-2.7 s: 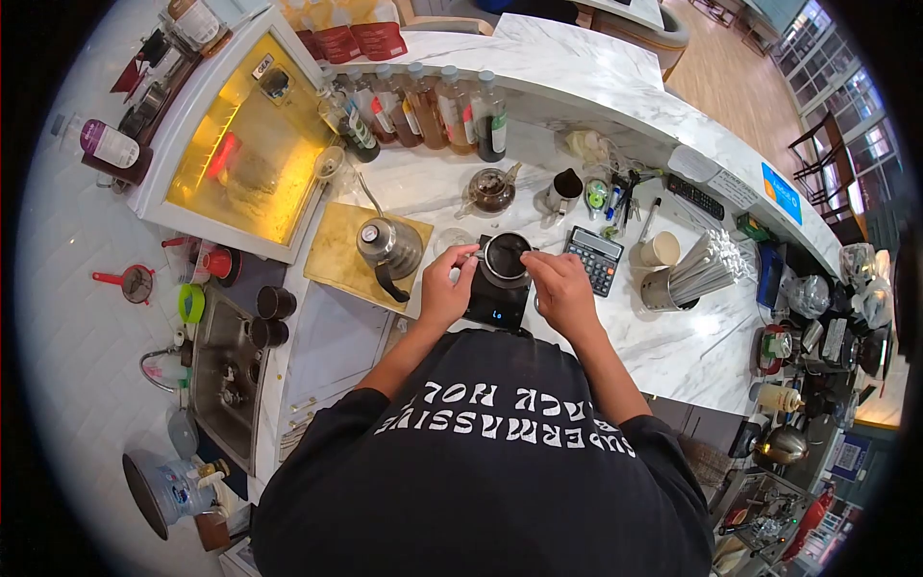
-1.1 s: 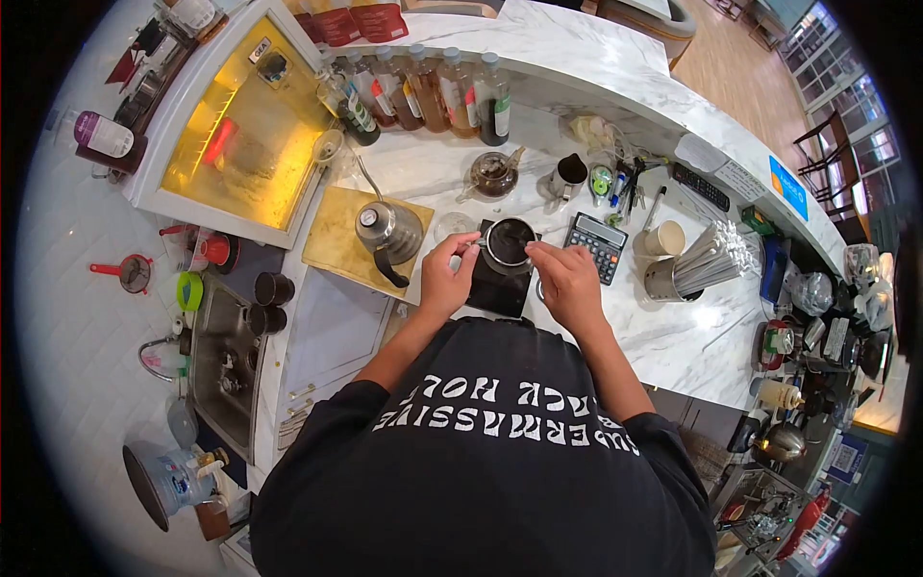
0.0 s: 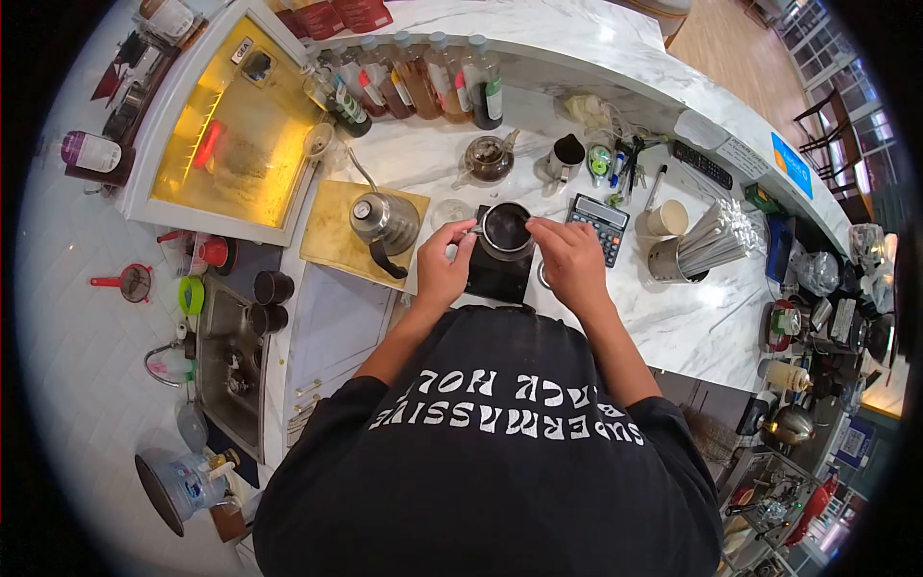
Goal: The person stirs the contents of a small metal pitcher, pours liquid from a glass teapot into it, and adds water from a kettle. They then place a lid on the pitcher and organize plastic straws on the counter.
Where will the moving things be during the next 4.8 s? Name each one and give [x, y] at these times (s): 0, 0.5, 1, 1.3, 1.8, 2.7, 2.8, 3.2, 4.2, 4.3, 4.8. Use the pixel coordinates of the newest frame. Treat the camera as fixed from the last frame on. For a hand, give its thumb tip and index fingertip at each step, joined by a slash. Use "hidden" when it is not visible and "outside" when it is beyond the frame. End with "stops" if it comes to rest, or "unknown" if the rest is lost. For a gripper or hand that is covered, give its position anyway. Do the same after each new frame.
metal stirring spoon: [525, 224] [529, 229] [521, 229] [532, 227] [522, 228] [526, 223] [527, 226] [531, 225] [544, 219] [554, 208] [581, 140]
left hand: [471, 233]/[471, 217] [472, 232]/[472, 217] [472, 231]/[472, 216] [471, 232]/[471, 217] [471, 234]/[471, 217] [471, 232]/[471, 216] [471, 234]/[471, 217] [471, 232]/[471, 216] [461, 232]/[440, 199] [456, 228]/[440, 200] [436, 182]/[443, 179]
right hand: [543, 241]/[532, 223] [545, 244]/[533, 227] [537, 245]/[527, 229] [545, 238]/[534, 224] [535, 242]/[527, 227] [541, 240]/[531, 223] [540, 241]/[530, 224] [546, 239]/[536, 225] [566, 241]/[566, 222] [581, 224]/[580, 210] [594, 140]/[596, 132]

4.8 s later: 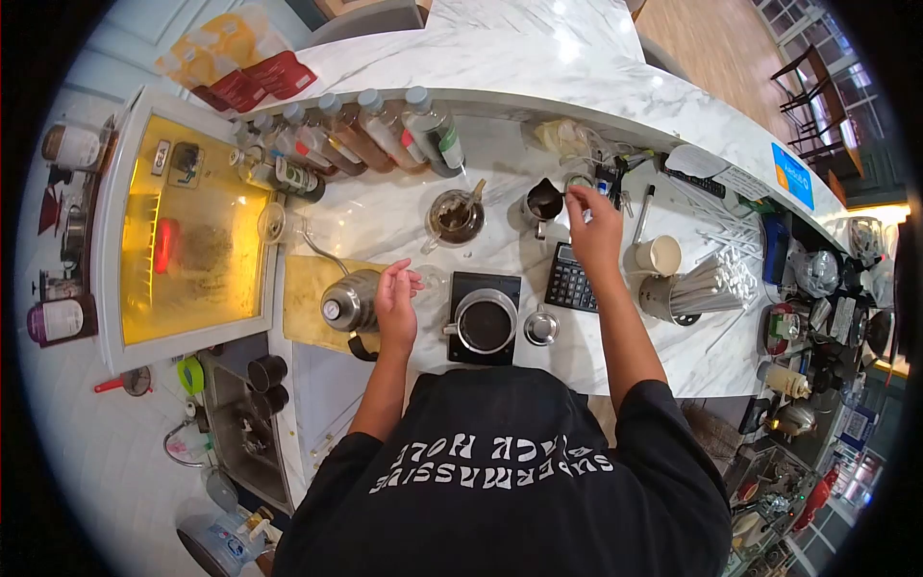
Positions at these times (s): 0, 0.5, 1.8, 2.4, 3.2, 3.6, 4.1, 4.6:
metal stirring spoon: [557, 196] [553, 184] [544, 182] stops
glass teapot: [456, 216] [456, 216] [404, 264] [408, 390] [383, 389] [358, 403] [344, 389] [335, 368]
metal scooping spoon: [470, 205] [470, 205] [470, 205] [460, 361] [473, 374] [457, 386] [446, 373] [436, 354]
left hand: [401, 268]/[409, 259] [429, 248]/[411, 232] [375, 290]/[385, 300] [388, 413]/[382, 426] [358, 410]/[343, 411] [332, 426]/[324, 420] [319, 414]/[314, 409] [312, 399]/[308, 393]
right hand: [573, 193]/[574, 182] [549, 192]/[550, 171] [556, 302]/[566, 272] [437, 435]/[431, 399] [385, 475]/[371, 482] [359, 484]/[341, 492] [345, 470]/[325, 476] [341, 449]/[326, 451]

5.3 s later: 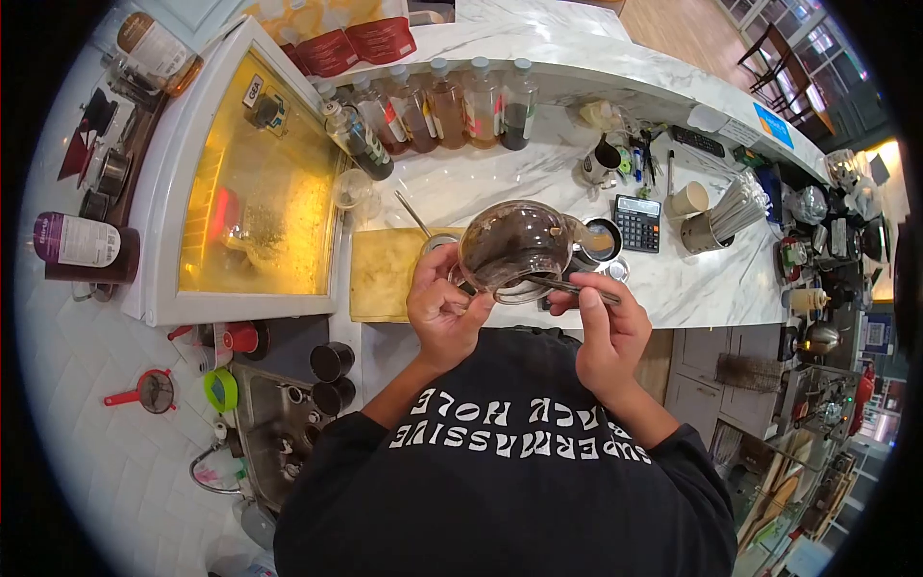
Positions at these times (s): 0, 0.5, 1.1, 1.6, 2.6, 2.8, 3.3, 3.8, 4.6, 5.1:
glass teapot: [515, 250] [509, 266] [533, 265] [561, 252] [537, 243] [542, 246] [593, 267] [590, 281] [591, 275] [575, 260]
metal scooping spoon: [562, 286] [535, 306] [546, 308] [589, 273] [622, 233] [649, 225] [613, 293] [615, 304] [609, 309] [605, 267]
left hand: [492, 291]/[470, 302] [476, 304]/[459, 310] [508, 305]/[487, 315] [544, 289]/[524, 309] [525, 274]/[526, 296] [533, 279]/[530, 301] [587, 305]/[568, 323] [588, 324]/[568, 338] [587, 317]/[570, 334] [570, 297]/[561, 316]
right hand: [584, 290]/[569, 273] [554, 321]/[552, 309] [571, 334]/[573, 322] [621, 270]/[607, 261] [652, 254]/[648, 243] [683, 248]/[683, 236] [659, 308]/[660, 294] [660, 320]/[662, 309] [658, 320]/[656, 309] [653, 265]/[635, 259]

